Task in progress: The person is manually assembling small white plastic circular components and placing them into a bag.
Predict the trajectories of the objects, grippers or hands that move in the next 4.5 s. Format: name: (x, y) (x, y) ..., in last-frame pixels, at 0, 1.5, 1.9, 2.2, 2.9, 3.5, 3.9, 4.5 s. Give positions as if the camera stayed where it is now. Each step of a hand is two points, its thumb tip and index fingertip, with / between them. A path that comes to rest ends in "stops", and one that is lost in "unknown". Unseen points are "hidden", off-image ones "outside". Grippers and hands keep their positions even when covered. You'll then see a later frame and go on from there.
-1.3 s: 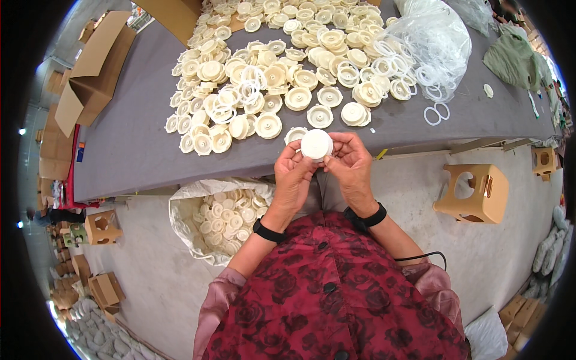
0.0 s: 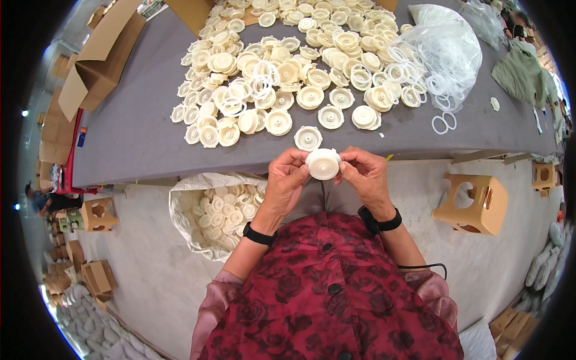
cream plastic cap: (323, 164) (319, 183) (326, 167) (321, 177) (231, 215) hidden hidden hidden
cream plastic cap: hidden hidden hidden hidden hidden (296, 83) (312, 81) (322, 93)
left hand: (308, 168)/(310, 155) (313, 178)/(318, 177) (314, 172)/(314, 156) (309, 175)/(311, 168) (232, 218)/(228, 203) (271, 132)/(269, 124) (275, 81)/(278, 70) (271, 63)/(263, 62)
right hand: (342, 164)/(335, 159) (330, 175)/(324, 165) (343, 159)/(336, 154) (334, 169)/(332, 166) (336, 141)/(338, 133) (304, 90)/(304, 88) (322, 78)/(320, 80) (334, 91)/(333, 91)

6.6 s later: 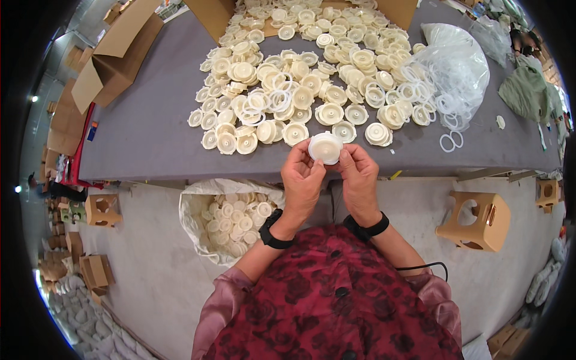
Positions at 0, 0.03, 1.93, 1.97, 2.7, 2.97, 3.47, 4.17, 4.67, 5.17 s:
cream plastic cap: (325, 148) (325, 149) (329, 175) (330, 175) (331, 218) (327, 218) (326, 200) (325, 186) (327, 208) (325, 211)
thin white plastic ring: (325, 148) (325, 149) (329, 173) (329, 174) (331, 217) (327, 216) (326, 200) (325, 186) (327, 207) (328, 199)
left hand: (324, 159)/(319, 140) (324, 158)/(319, 140) (312, 171)/(311, 168) (313, 172)/(312, 169) (316, 215)/(323, 203) (317, 211)/(321, 202) (318, 207)/(319, 182) (327, 200)/(322, 170) (318, 212)/(328, 185) (322, 207)/(329, 184)
right hand: (345, 149)/(335, 148) (345, 149)/(336, 148) (343, 171)/(338, 173) (343, 172)/(338, 175) (339, 207)/(339, 211) (337, 210)/(336, 212) (340, 201)/(333, 194) (336, 195)/(333, 186) (339, 197)/(332, 188) (331, 208)/(329, 202)

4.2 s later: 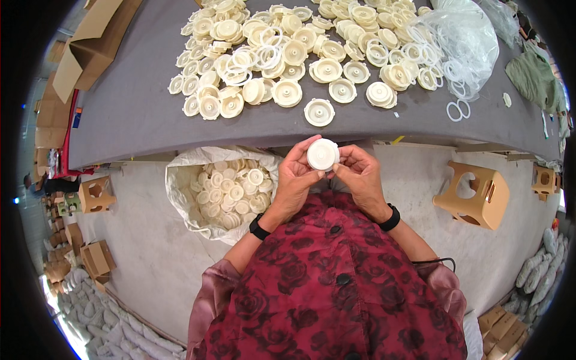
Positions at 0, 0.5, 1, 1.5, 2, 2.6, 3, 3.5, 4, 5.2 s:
cream plastic cap: (322, 154) (325, 180) (323, 183) (326, 160) (326, 176) (324, 168) (321, 180) (318, 182) hidden hidden
thin white plastic ring: (322, 154) (325, 178) (326, 169) (326, 160) (326, 174) (324, 167) (321, 178) hidden hidden hidden
left hand: (325, 170)/(318, 135) (315, 184)/(325, 153) (319, 178)/(327, 151) (316, 170)/(315, 151) (310, 177)/(322, 164) (312, 174)/(311, 159) (310, 179)/(311, 173) (320, 178)/(318, 176) (240, 189)/(235, 178) (295, 109)/(290, 95)
right hand: (335, 164)/(331, 153) (339, 166)/(331, 156) (329, 179)/(327, 172) (344, 160)/(338, 149) (339, 170)/(333, 161) (340, 164)/(335, 160) (336, 174)/(335, 173) (326, 177)/(326, 171) (340, 133)/(337, 123) (336, 63)/(333, 61)

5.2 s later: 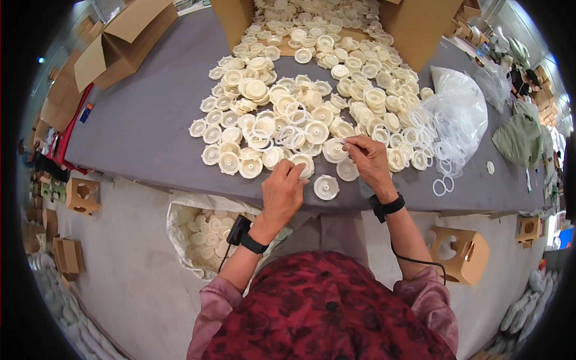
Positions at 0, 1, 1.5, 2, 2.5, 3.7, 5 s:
cream plastic cap: (335, 150) (322, 167) (323, 187) (319, 199) (320, 194) (323, 257) (326, 244)
cream plastic cap: (301, 166) (320, 193) stops
thin white plastic ring: hidden (322, 173) (322, 186) (318, 198) (319, 195) (322, 255) (326, 243)
left hand: (306, 181)/(303, 168) (309, 170)/(312, 166) (308, 187)/(314, 183) (309, 202)/(314, 194) (310, 200)/(315, 189) (323, 258)/(323, 254) (311, 248)/(314, 236)
right hand: (347, 146)/(344, 143) (336, 170)/(334, 166) (332, 178)/(333, 175) (332, 188)/(330, 188) (329, 203)/(328, 189) (336, 254)/(330, 242) (341, 241)/(338, 225)

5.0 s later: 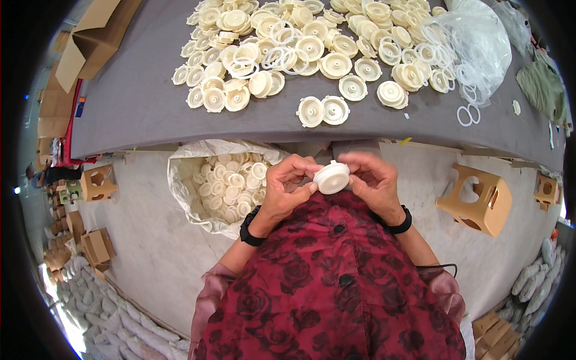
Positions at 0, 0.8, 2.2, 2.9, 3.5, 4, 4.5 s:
cream plastic cap: (332, 178) (287, 192) (230, 196) stops
cream plastic cap: (311, 112) (311, 112) (306, 93) (308, 84) (315, 103) (316, 110) (320, 120)
thin white plastic ring: (332, 177) (286, 193) hidden hidden hidden hidden hidden
thin white plastic ring: hidden hidden (297, 64) (374, 64) (323, 94) (315, 106) (319, 115)
left hand: (315, 185)/(317, 170) (283, 179)/(279, 186) (314, 110)/(298, 87) (300, 84)/(295, 89) (309, 92)/(309, 96) (307, 100)/(300, 97) (310, 109)/(302, 109)
right hand: (351, 174)/(347, 154) (326, 185)/(331, 169) (317, 64)/(319, 62) (373, 50)/(373, 53) (333, 103)/(332, 102) (326, 118)/(336, 108) (332, 123)/(333, 108)

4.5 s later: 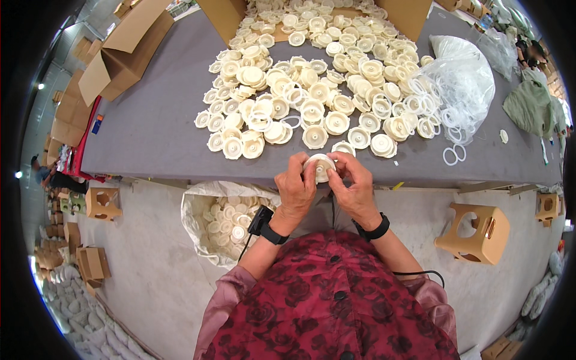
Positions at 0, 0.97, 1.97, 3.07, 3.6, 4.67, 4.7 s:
cream plastic cap: (320, 168) (312, 174) (328, 171) (325, 184) (325, 210) stops
thin white plastic ring: (320, 166) (311, 177) (328, 172) (324, 184) (325, 210) stops
left hand: (313, 160)/(306, 160) (309, 164)/(299, 164) (325, 185)/(318, 161) (311, 190)/(313, 170) (318, 212)/(318, 206) (320, 206)/(324, 199) (320, 207)/(324, 200)
right hand: (330, 172)/(331, 159) (329, 186)/(330, 178) (342, 175)/(341, 158) (339, 185)/(335, 171) (339, 208)/(337, 203) (338, 211)/(332, 193) (338, 211)/(331, 193)

